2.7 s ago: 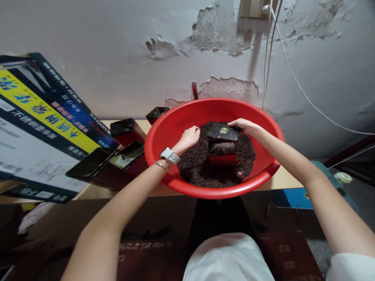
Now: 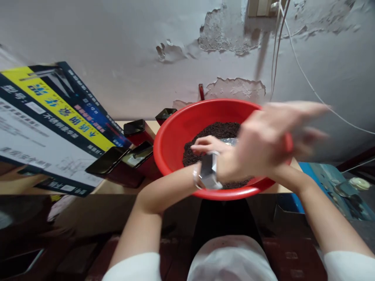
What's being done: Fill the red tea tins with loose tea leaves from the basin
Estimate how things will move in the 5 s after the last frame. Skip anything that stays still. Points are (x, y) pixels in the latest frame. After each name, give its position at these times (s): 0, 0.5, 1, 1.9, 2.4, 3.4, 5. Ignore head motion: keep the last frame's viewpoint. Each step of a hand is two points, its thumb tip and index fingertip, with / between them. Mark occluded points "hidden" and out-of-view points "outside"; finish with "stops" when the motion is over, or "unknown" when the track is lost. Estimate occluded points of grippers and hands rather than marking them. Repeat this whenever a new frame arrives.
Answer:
red tea tin: (228, 162) (229, 164) (229, 164) (229, 164) (226, 160) outside (322, 197)
black tin lid: (230, 141) (230, 141) (230, 141) (230, 141) (226, 146) outside (328, 186)

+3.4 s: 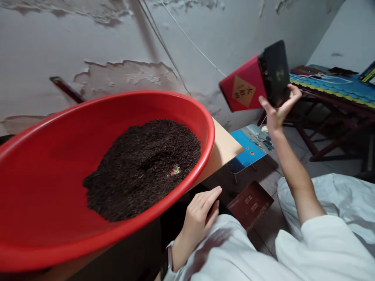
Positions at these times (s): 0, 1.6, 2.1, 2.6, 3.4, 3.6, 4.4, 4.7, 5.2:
red tea tin: (247, 86) (249, 151) stops
black tin lid: (277, 73) (251, 141) stops
red tea tin: outside outside outside outside outside hidden (154, 154) (161, 165) (162, 164)
black tin lid: outside outside outside outside hidden hidden (136, 130) (150, 145) (141, 146)
left hand: (215, 203)/(222, 191) (248, 159)/(247, 159) (155, 218)/(159, 214) outside unknown
right hand: (267, 101)/(288, 85) (246, 146)/(254, 146) unknown

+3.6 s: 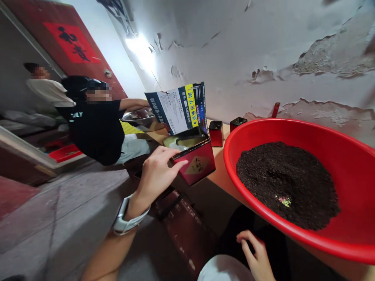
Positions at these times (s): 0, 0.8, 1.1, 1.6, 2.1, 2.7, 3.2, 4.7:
red tea tin: (195, 160) (299, 179) (290, 189) (290, 188) (296, 184) (293, 182) stops
black tin lid: (187, 143) (309, 155) (300, 170) (301, 168) (305, 163) (335, 180) stops
clear plastic liner bag: hidden hidden hidden hidden (291, 167) (289, 168) (287, 167) (305, 161)
left hand: (186, 159)/(183, 154) (299, 165)/(292, 159) (284, 179)/(283, 173) (285, 182)/(283, 174) (287, 180)/(285, 175) (287, 162)/(294, 162) (283, 160)/(283, 166) (286, 150)/(289, 158)
right hand: (242, 239)/(238, 243) (286, 272)/(277, 274) (305, 263)/(296, 264) (309, 167)/(307, 166) (314, 158)/(310, 157) (345, 165)/(355, 159) (295, 175)/(285, 172) (330, 153)/(327, 150)

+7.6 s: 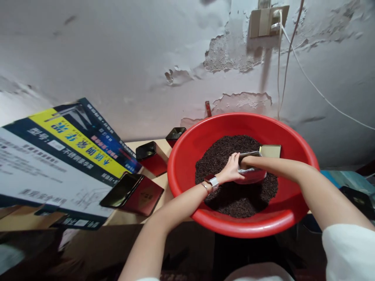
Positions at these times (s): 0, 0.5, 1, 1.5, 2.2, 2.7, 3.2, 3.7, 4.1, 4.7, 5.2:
left hand: (245, 180)/(242, 152) (247, 169)/(238, 147) (227, 156)/(223, 151) (229, 164)/(228, 161) (235, 137)/(239, 142) (249, 142)/(252, 142) (246, 143)/(248, 146) (251, 144)/(251, 148) unknown

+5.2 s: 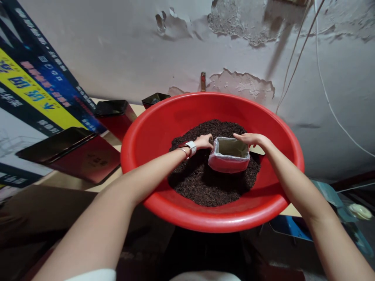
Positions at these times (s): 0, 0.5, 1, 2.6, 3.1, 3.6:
left hand: (212, 148)/(212, 140) (231, 129)/(228, 121) (233, 134)/(231, 125) (220, 127)/(217, 115) unknown

